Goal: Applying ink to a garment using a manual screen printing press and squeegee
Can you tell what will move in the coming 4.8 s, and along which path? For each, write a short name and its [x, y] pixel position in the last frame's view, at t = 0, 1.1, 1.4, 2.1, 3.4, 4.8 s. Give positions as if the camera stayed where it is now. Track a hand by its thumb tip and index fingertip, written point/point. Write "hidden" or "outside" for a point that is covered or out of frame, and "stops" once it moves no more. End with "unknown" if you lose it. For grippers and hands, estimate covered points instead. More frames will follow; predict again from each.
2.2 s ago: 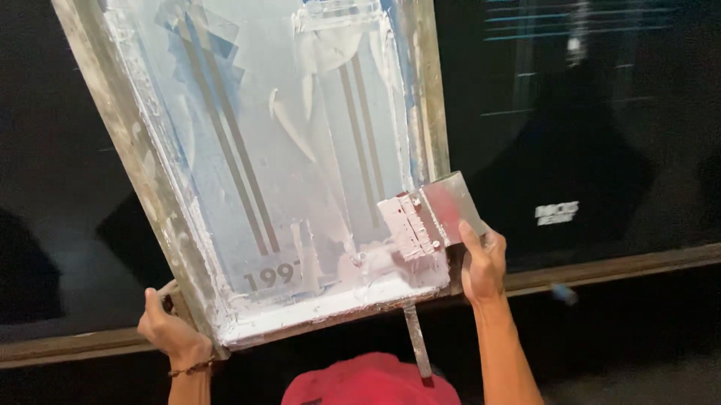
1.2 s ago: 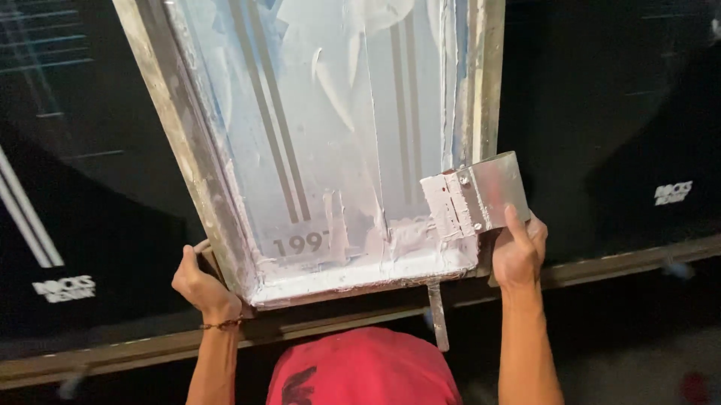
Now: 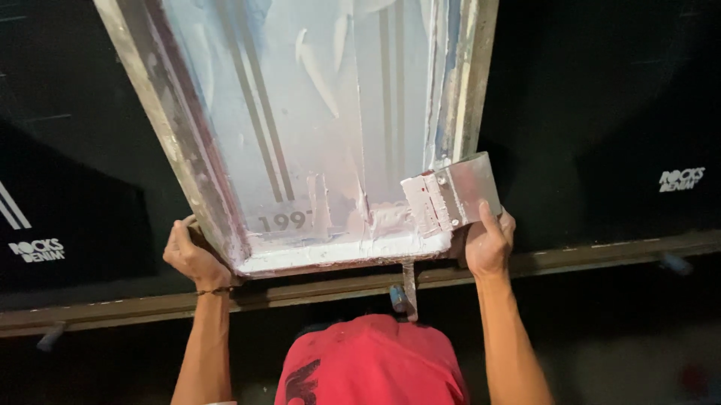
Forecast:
wooden-framed printing screen: [315, 96] [313, 98] [311, 95] [303, 89] stops
small metal squeegee with red blade: [453, 195] [447, 150] [449, 151] [426, 193] [404, 116] [393, 209]
left hand: [177, 222]/[201, 218] [150, 168]/[166, 141] [149, 172]/[160, 147] [218, 181]/[189, 161] [371, 123]/[365, 114] [375, 225]/[373, 212]
right hand: [477, 197]/[473, 183] [492, 169]/[489, 157] [482, 160]/[483, 150] [444, 203]/[446, 187] [427, 125]/[438, 118] [421, 217]/[415, 201]

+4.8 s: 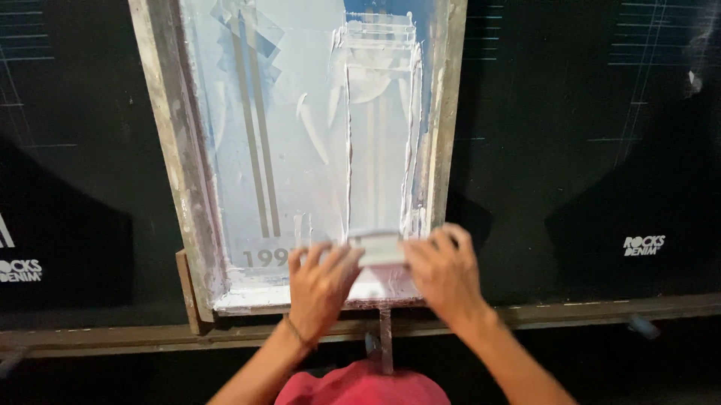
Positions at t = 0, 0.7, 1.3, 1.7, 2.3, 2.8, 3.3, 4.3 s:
small metal squeegee with red blade: [381, 249] [384, 131] [381, 279] [389, 121] [386, 147] [381, 264] [377, 310] [434, 248]
left hand: [363, 263]/[362, 250] [362, 147]/[362, 132] [360, 294]/[364, 284] [364, 130]/[363, 113] [369, 165]/[368, 153] [361, 287]/[365, 272] [364, 339]/[362, 322] [204, 287]/[177, 276]
right hand: [405, 258]/[401, 243] [417, 145]/[411, 136] [416, 294]/[402, 279] [436, 128]/[414, 120] [420, 166]/[412, 149] [414, 282]/[403, 264] [407, 330]/[397, 311] [453, 266]/[451, 257]

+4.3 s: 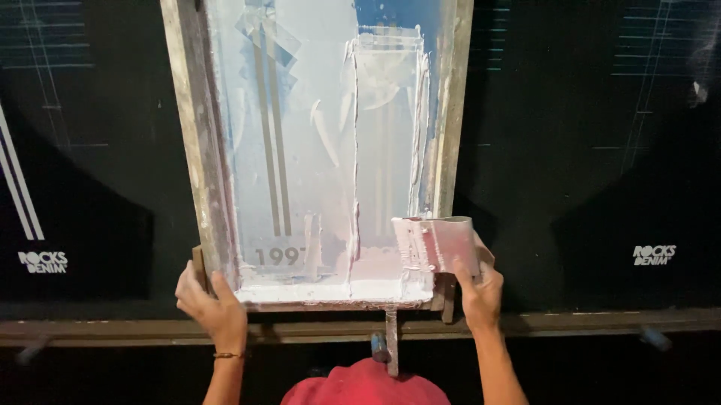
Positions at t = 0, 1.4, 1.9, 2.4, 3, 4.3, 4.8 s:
wooden-framed printing screen: [321, 137] [309, 149] [305, 145] [318, 152] [322, 149] [319, 155] [316, 163]
small metal squeegee with red blade: [437, 244] [429, 246] [432, 240] [438, 235] [439, 244] [433, 232] [427, 221]
left hand: [214, 275]/[189, 264] [165, 260]/[194, 256] [167, 263]/[191, 256] [175, 252]/[202, 265] [181, 256]/[204, 256] [175, 232]/[183, 212] [172, 210]/[185, 192]
right hand: [456, 262]/[454, 254] [454, 255]/[447, 240] [457, 248]/[458, 231] [451, 233]/[447, 235] [455, 248]/[453, 237] [449, 233]/[444, 226] [455, 231]/[445, 228]

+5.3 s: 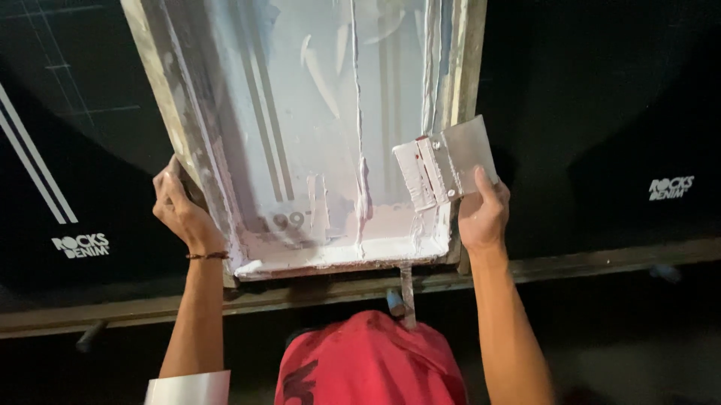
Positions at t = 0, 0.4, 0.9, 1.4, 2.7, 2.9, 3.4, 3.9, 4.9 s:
small metal squeegee with red blade: [445, 163] [413, 205] [379, 220] [383, 225] [392, 220] [394, 239] [403, 11] [395, 202] [408, 39]
left hand: [168, 175]/[175, 154] [258, 185]/[240, 161] [354, 230]/[352, 221] [359, 236]/[356, 226] [375, 241]/[376, 235] [376, 255]/[379, 244] [378, 25]/outside [379, 224]/[376, 217] [390, 52]/[383, 35]
right hand: [466, 166]/[460, 157] [418, 215]/[423, 201] [398, 229]/[403, 221] [398, 233]/[406, 224] [423, 237]/[415, 225] [430, 250]/[420, 239] [445, 13]/outside [425, 215]/[416, 206] [450, 47]/[431, 25]

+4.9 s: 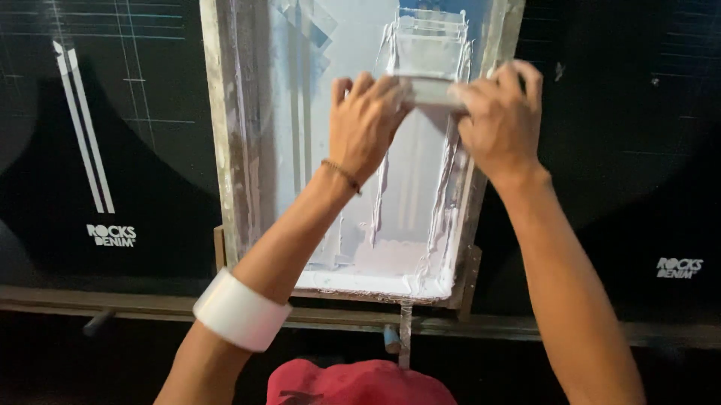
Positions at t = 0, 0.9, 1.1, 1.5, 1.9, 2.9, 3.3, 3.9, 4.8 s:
wooden-framed printing screen: [349, 129] [349, 129] [349, 129] [349, 129] [346, 131] [336, 130] [337, 124] [338, 139] [348, 145]
small metal squeegee with red blade: [430, 93] [400, 287] [392, 304] [392, 308] [459, 246] [459, 239] [458, 236] [456, 232] [459, 247]
left hand: [415, 103]/[410, 88] [381, 299]/[384, 293] [378, 321]/[378, 316] [370, 316]/[366, 298] [234, 250]/[214, 234] [212, 238]/[221, 224] [207, 240]/[219, 228] [210, 225]/[219, 230] [212, 241]/[219, 227]
right hand: [466, 104]/[452, 85] [434, 302]/[423, 289] [424, 319]/[412, 306] [421, 319]/[415, 301] [478, 264]/[482, 247] [484, 252]/[478, 238] [486, 248]/[476, 239] [483, 245]/[473, 237] [488, 255]/[482, 237]

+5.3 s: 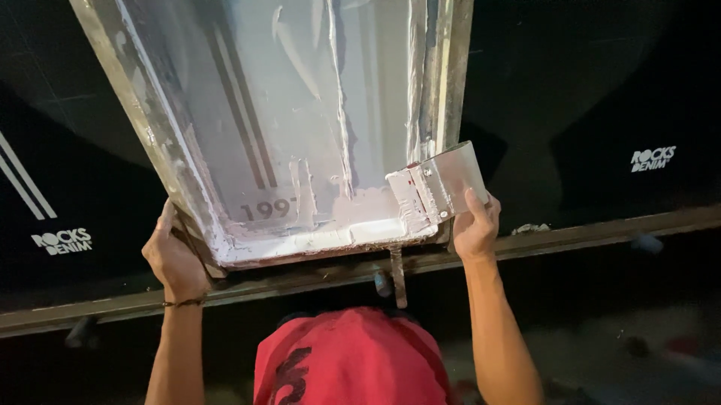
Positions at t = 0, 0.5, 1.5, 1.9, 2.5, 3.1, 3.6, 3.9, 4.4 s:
wooden-framed printing screen: [295, 90] [302, 92] [305, 64] stops
small metal squeegee with red blade: [437, 188] [439, 188] [415, 213] [409, 211] [418, 102] [400, 10] [402, 116] [400, 166] [401, 136]
left hand: [170, 218]/[176, 198] [173, 215]/[175, 254] [375, 222]/[377, 198] [391, 223]/[385, 210] [391, 118]/[381, 104] [380, 23]/[373, 6] [381, 140]/[378, 125] [382, 189]/[380, 179] [379, 150]/[371, 151]
right hand: [468, 193]/[465, 184] [469, 191]/[465, 178] [430, 221]/[427, 206] [416, 223]/[435, 212] [439, 111]/[440, 101] [412, 17]/[431, 5] [427, 123]/[429, 118] [421, 181]/[423, 172] [425, 139]/[432, 136]

